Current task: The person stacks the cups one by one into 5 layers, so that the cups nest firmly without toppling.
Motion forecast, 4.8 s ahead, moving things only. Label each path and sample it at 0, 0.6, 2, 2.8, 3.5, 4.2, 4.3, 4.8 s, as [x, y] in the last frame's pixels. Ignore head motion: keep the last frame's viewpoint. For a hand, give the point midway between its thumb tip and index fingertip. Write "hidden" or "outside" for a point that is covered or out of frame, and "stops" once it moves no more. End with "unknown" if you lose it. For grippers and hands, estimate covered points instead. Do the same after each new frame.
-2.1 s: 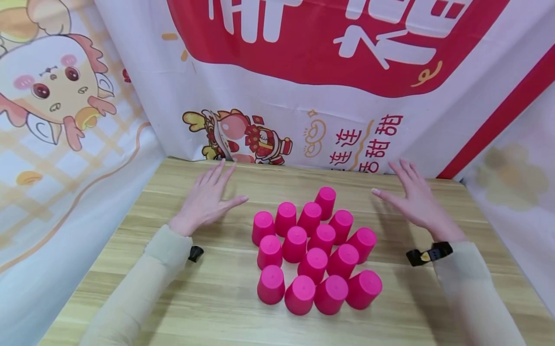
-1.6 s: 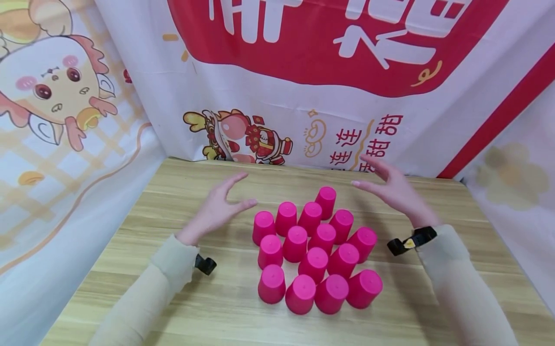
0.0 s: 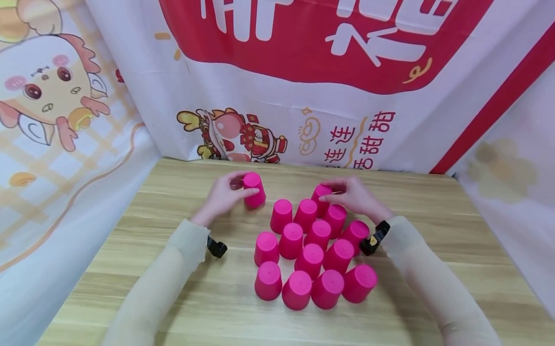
pink plastic cup: [253, 190] [253, 180] [260, 175] stops
pink plastic cup: [322, 199] [322, 199] [322, 198] [323, 198] [320, 196] [282, 175] stops
left hand: [251, 180] [251, 169] [263, 168] [282, 207] [281, 199] [277, 205] stops
right hand: [315, 191] [315, 191] [316, 191] [316, 192] [314, 187] [277, 167] stops

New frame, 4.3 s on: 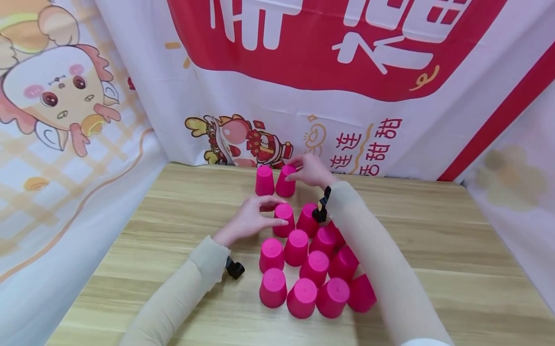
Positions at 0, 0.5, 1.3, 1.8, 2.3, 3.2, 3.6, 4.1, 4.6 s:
pink plastic cup: [284, 219] [281, 217] [295, 184] [309, 167] [306, 184] stops
pink plastic cup: [335, 234] [335, 234] [340, 227] [342, 226] [341, 225] [341, 226] [340, 226] [339, 225] [339, 202]
left hand: [282, 211] [280, 208] [291, 172] [306, 158] [307, 174] [311, 178] [310, 207] [306, 211] [305, 211]
right hand: [281, 173] [285, 172] [332, 214] [336, 218] [335, 218] [336, 219] [335, 218] [336, 218] [336, 193]

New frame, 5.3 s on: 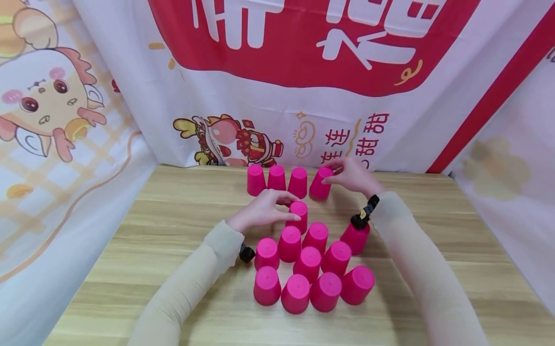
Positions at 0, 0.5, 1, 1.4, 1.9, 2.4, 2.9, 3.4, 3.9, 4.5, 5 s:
pink plastic cup: [356, 237] [356, 237] [356, 237] [356, 237] [358, 237] [350, 204] [341, 187] stops
pink plastic cup: [297, 216] [297, 215] [297, 215] [298, 215] [297, 215] [297, 216] [297, 216] [297, 216] [296, 215] [297, 216] [287, 204]
left hand: [296, 209] [295, 209] [296, 209] [296, 209] [296, 209] [296, 208] [296, 209] [296, 209] [296, 209] [296, 209] [285, 194]
right hand: [317, 174] [315, 177] [327, 164] [349, 193] [356, 232] [350, 195] [340, 178] [341, 177] [345, 209] [332, 250] [332, 251]

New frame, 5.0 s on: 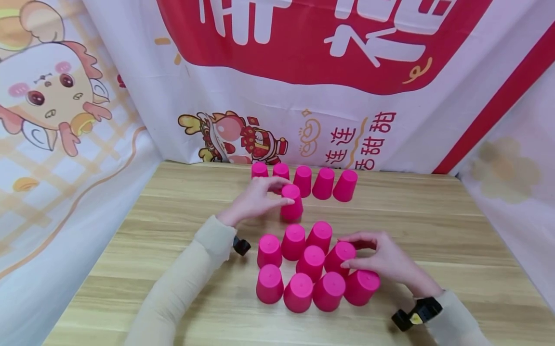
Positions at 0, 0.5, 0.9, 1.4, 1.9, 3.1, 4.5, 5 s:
pink plastic cup: [291, 203] [273, 154] [271, 155] stops
pink plastic cup: [341, 258] [341, 258] [340, 258] [341, 258] [340, 258] [359, 167] [342, 161] [342, 160]
pink plastic cup: [269, 250] [269, 250] [269, 250] [269, 250] [269, 250] [269, 250] [269, 250] [266, 236]
left hand: [289, 192] [268, 147] [268, 147] [267, 144] [265, 143] [271, 236] [269, 245] [264, 228]
right hand: [336, 250] [337, 250] [337, 251] [337, 250] [337, 250] [361, 156] [346, 146] [360, 175]

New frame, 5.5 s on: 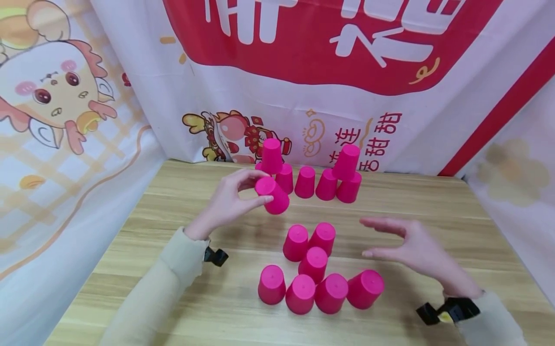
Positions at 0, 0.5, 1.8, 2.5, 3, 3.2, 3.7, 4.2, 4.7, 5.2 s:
pink plastic cup: [272, 195] [287, 150] [292, 156] stops
pink plastic cup: [366, 288] [366, 289] [366, 286] [367, 284] [370, 246] [373, 226] [356, 176] [335, 142] [322, 155] [319, 159]
left hand: [266, 187] [278, 142] [292, 147] [294, 145] [292, 164] [291, 189] [297, 232] [298, 239] stops
right hand: [357, 234] [350, 276] [362, 278] [365, 276] [372, 240] [377, 223] [363, 167] [336, 130] [316, 142] [314, 149]

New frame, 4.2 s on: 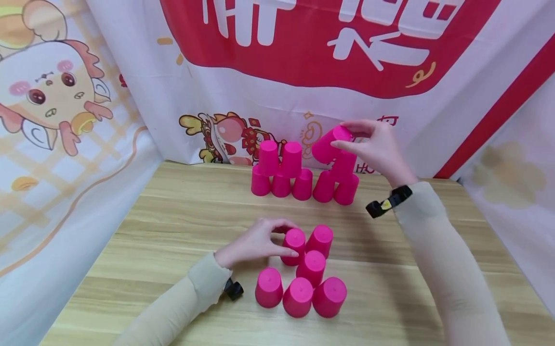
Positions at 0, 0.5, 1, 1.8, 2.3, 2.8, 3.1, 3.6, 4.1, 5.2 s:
pink plastic cup: [332, 144] [319, 157] [316, 161] stops
pink plastic cup: [293, 246] [293, 246] [292, 246] [294, 246] [294, 246] [292, 223] [289, 193] [283, 137] [283, 126] [280, 130]
left hand: [295, 241] [294, 242] [294, 243] [295, 243] [294, 243] [293, 218] [288, 189] [281, 132] [283, 119] [273, 122]
right hand: [333, 132] [313, 145] [312, 151] [332, 145] [324, 194] [316, 224] [316, 229] stops

